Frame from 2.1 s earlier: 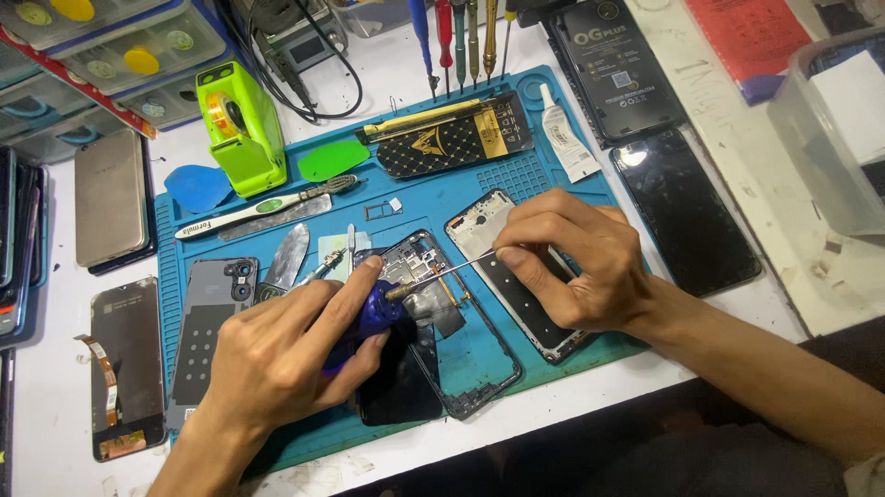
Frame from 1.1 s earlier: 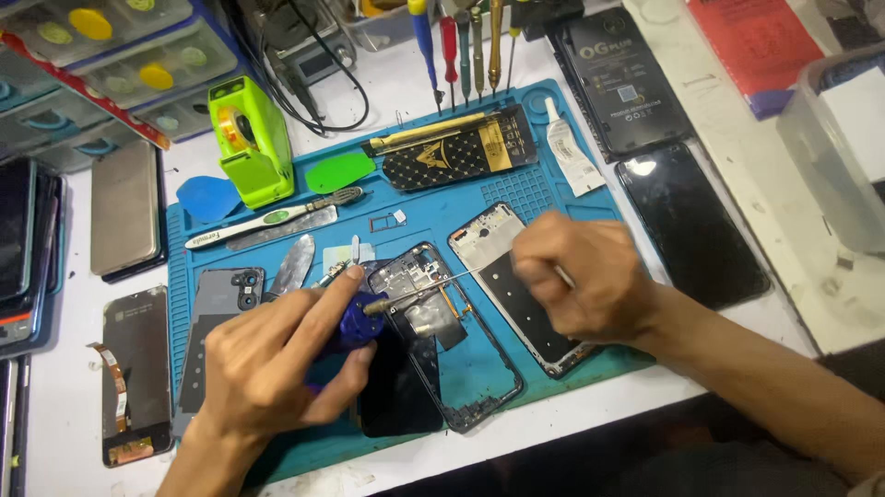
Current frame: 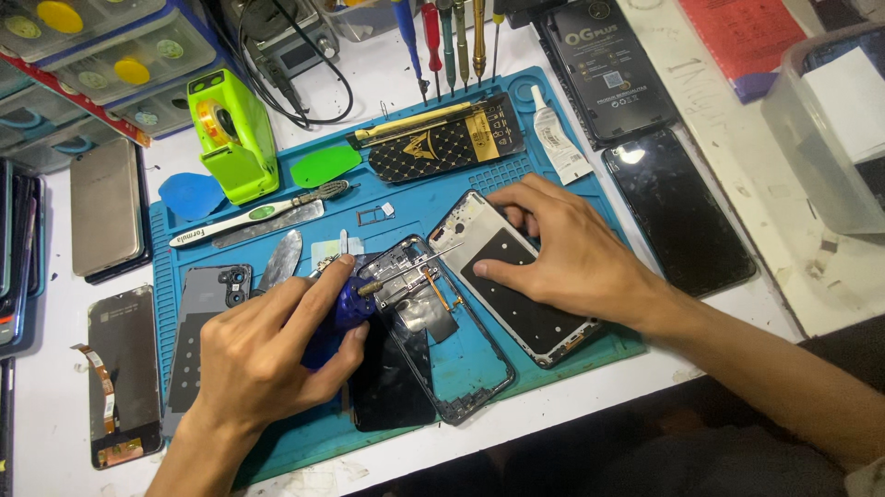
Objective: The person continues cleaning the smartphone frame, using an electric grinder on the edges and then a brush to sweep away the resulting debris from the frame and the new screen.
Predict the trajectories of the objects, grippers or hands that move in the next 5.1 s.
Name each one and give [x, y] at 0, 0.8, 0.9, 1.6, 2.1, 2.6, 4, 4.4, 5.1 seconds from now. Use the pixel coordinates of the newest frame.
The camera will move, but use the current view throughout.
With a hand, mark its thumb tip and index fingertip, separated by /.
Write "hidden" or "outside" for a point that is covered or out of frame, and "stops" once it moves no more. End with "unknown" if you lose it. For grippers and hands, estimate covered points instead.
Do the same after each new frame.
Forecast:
blue electric rotary grinder with metal rod: [350, 305] [373, 312] [381, 313] [372, 310] [372, 309] [373, 308] stops
silver smartphone frame with black panel: [514, 280] [502, 281] [498, 284] [495, 286] [496, 286] [497, 288] [490, 283] stops
left hand: [361, 326]/[349, 269] [379, 337]/[361, 267] [389, 336]/[367, 270] [383, 334]/[362, 272] [383, 333]/[362, 269] [384, 334]/[363, 270] [389, 336]/[370, 272] [384, 333]/[362, 269] [391, 337]/[369, 272]
right hand: [482, 279]/[485, 222] [493, 253]/[452, 228] [491, 262]/[449, 229] [488, 269]/[446, 231] [487, 272]/[446, 237] [487, 275]/[448, 241] [474, 281]/[428, 211] stops

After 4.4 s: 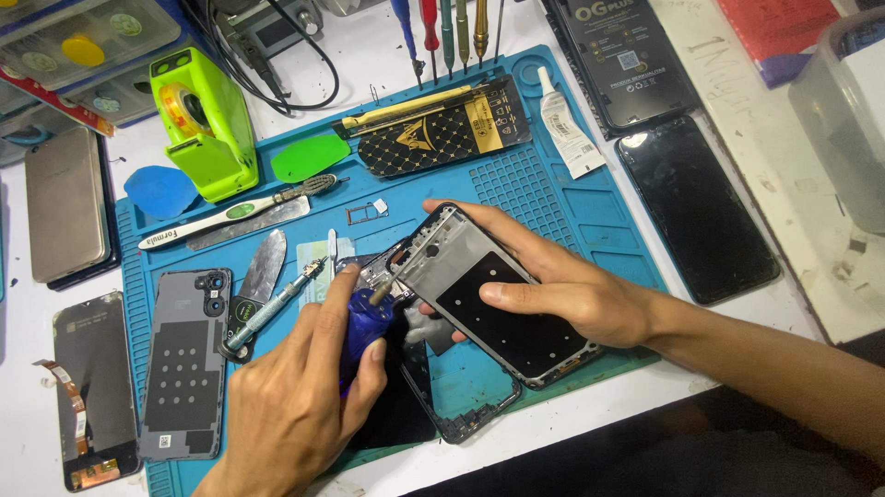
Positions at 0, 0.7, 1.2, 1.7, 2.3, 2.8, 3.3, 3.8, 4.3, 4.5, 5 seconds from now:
blue electric rotary grinder with metal rod: [366, 319] [373, 320] [375, 321] [381, 326] [383, 327] [381, 327] [382, 327] [383, 328] [375, 320] [382, 327] [383, 329]
left hand: [379, 345]/[354, 275] [387, 349]/[362, 278] [385, 350]/[363, 278] [392, 355]/[370, 284] [392, 355]/[374, 285] [391, 355]/[373, 286] [392, 355]/[373, 283] [395, 355]/[373, 283] [391, 348]/[362, 275] [394, 354]/[372, 282] [394, 354]/[374, 285]

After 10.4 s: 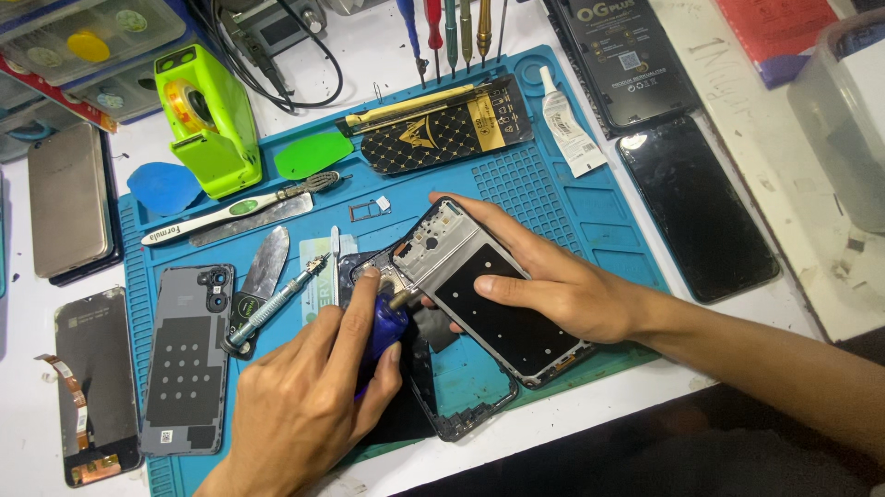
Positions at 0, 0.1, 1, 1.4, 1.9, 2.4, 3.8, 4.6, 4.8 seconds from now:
blue electric rotary grinder with metal rod: [384, 322] [385, 323] [372, 315] [372, 314] [372, 312] [373, 314] [370, 317] [363, 315] [363, 314]
left hand: [395, 346]/[377, 278] [398, 349]/[378, 279] [386, 339]/[363, 269] [385, 339]/[361, 267] [386, 336]/[361, 266] [384, 337]/[363, 268] [385, 344]/[358, 271] [378, 336]/[350, 266] [377, 337]/[349, 264]

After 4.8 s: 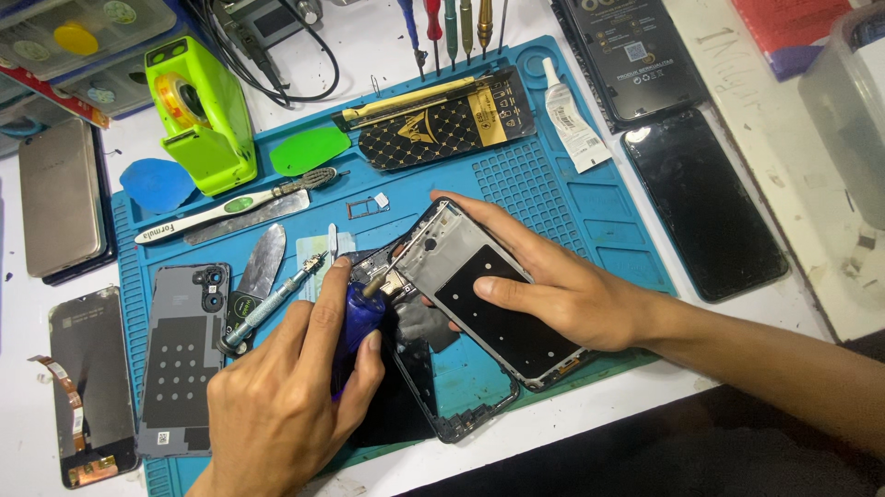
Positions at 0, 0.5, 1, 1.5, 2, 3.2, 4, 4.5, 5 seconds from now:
left hand: [376, 337]/[346, 263] [376, 338]/[346, 264] [375, 336]/[348, 263] [388, 346]/[362, 272] [375, 337]/[347, 265] [372, 335]/[344, 263] [380, 344]/[353, 269] stops

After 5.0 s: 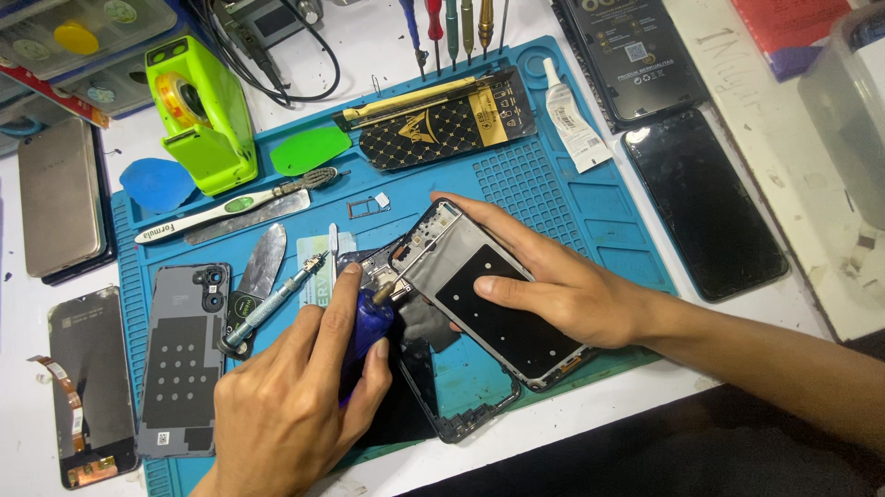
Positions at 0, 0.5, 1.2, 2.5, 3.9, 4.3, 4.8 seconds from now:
blue electric rotary grinder with metal rod: [371, 320] [366, 317] [372, 318] [398, 343] stops
left hand: [384, 346]/[356, 270] [382, 342]/[352, 268] [386, 344]/[356, 271] [405, 362]/[396, 295] stops

